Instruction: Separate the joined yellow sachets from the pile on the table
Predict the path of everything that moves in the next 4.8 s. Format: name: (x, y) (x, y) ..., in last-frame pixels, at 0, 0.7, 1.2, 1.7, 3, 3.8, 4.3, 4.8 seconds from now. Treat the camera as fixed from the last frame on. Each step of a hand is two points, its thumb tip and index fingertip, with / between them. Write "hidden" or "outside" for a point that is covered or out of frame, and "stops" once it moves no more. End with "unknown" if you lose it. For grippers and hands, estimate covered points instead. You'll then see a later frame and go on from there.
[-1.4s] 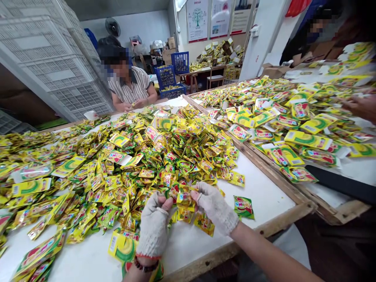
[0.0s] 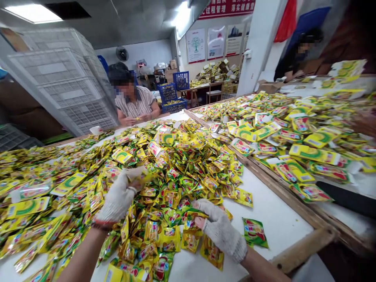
yellow-green watermelon pack: (139, 179) (188, 224) (198, 231) (198, 230) hidden hidden hidden hidden
bunch of yellow and green sachets: (193, 216) (205, 215) (206, 223) hidden hidden hidden hidden hidden
bunch of yellow and green sachets: hidden hidden hidden hidden (183, 220) (198, 221) (211, 214) (203, 220)
left hand: (141, 186)/(144, 175) (180, 236)/(183, 204) (186, 241)/(192, 213) (187, 238)/(193, 212) (184, 218)/(177, 212) (199, 223)/(193, 222) (190, 225)/(184, 224) (199, 222)/(193, 210)
right hand: (196, 219)/(191, 210) (208, 215)/(204, 212) (208, 221)/(205, 219) (205, 238)/(209, 244) (204, 211)/(205, 212) (201, 211)/(201, 214) (212, 211)/(211, 209) (206, 218)/(204, 215)

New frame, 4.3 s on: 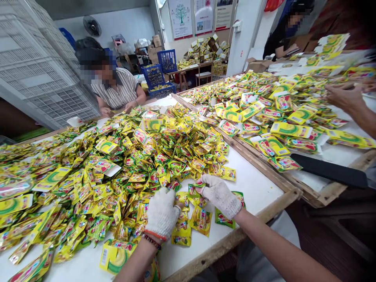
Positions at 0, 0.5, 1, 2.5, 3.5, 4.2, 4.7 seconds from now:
yellow-green watermelon pack: hidden hidden hidden (185, 211) (175, 202) (184, 198) (298, 56)
bunch of yellow and green sachets: (196, 190) (188, 196) (180, 193) (195, 200) hidden hidden hidden
left hand: (178, 202)/(172, 202) (183, 199)/(180, 189) (163, 188)/(162, 191) (178, 219)/(181, 196) (180, 205)/(172, 193) (187, 196)/(180, 188) (189, 207)/(184, 206)
right hand: (196, 188)/(196, 186) (191, 194)/(189, 192) (182, 197)/(180, 188) (197, 202)/(194, 195) (190, 213)/(181, 211) (201, 194)/(199, 197) (225, 183)/(221, 178)

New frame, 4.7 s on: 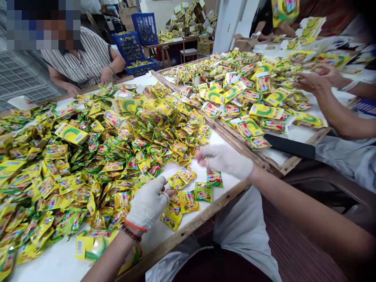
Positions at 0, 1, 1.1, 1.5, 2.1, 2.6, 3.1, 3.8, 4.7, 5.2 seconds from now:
yellow-green watermelon pack: (72, 133) (72, 133) (72, 133) (67, 131) (128, 169) (155, 190) (168, 190) (180, 129) hidden hidden
bunch of yellow and green sachets: hidden (172, 189) (171, 188) (183, 181) (182, 179) (174, 179) (178, 182) hidden hidden hidden
bunch of yellow sachets: hidden hidden hidden hidden hidden hidden hidden hidden (157, 176) (157, 183)
left hand: (169, 190)/(164, 188) (175, 190)/(173, 185) (173, 190)/(173, 187) (89, 135)/(74, 135) (115, 171)/(115, 160) (144, 199)/(145, 179) (156, 202)/(160, 182) (135, 167)/(132, 163) (134, 174)/(130, 168) (151, 187)/(147, 182)
right hand: (203, 163)/(200, 159) (179, 184)/(181, 176) (175, 184)/(174, 173) (183, 181)/(180, 176) (183, 176)/(183, 173) (177, 177)/(177, 173) (181, 183)/(183, 185) (195, 137)/(194, 136) (158, 176)/(161, 174) (161, 182)/(160, 174)

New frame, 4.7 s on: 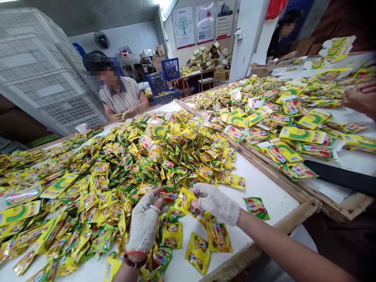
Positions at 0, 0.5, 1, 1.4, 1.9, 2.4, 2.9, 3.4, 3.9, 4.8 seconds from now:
yellow-green watermelon pack: hidden outside (151, 281) (173, 230) (186, 229) (191, 224) (187, 220) (190, 224) (240, 76) hidden
bunch of yellow sachets: (187, 201) (188, 210) (195, 202) (208, 205) (204, 221) (202, 216) hidden hidden hidden hidden
left hand: (166, 198)/(160, 189) (184, 214)/(177, 208) (156, 271)/(157, 259) (158, 240)/(170, 210) (177, 240)/(184, 213) (185, 234)/(186, 208) (182, 229)/(180, 205) (193, 236)/(188, 217) (133, 220)/(138, 210) (178, 220)/(176, 224)
right hand: (190, 203)/(190, 200) (192, 210)/(190, 200) (196, 200)/(193, 194) (209, 202)/(206, 199) (205, 215)/(204, 213) (204, 215)/(205, 216) (204, 216)/(197, 211) (199, 227)/(210, 234) (208, 160)/(205, 159) (197, 198)/(194, 191)

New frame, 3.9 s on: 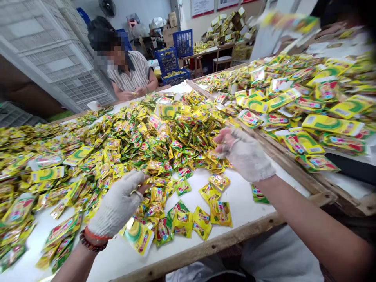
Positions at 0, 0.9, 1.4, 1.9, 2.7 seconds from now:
yellow-green watermelon pack: (139, 236) (139, 236) (139, 236) (139, 236) (179, 220)
bunch of green sachets: hidden (201, 174) (222, 183) (195, 191) (198, 204)
left hand: (145, 188)/(149, 181) (184, 194)/(182, 197) (206, 183)/(204, 178) (184, 195)/(183, 194) (176, 227)/(173, 207)
right hand: (222, 138)/(217, 139) (203, 177)/(201, 171) (224, 182)/(223, 180) (196, 193)/(198, 188) (199, 204)/(196, 196)

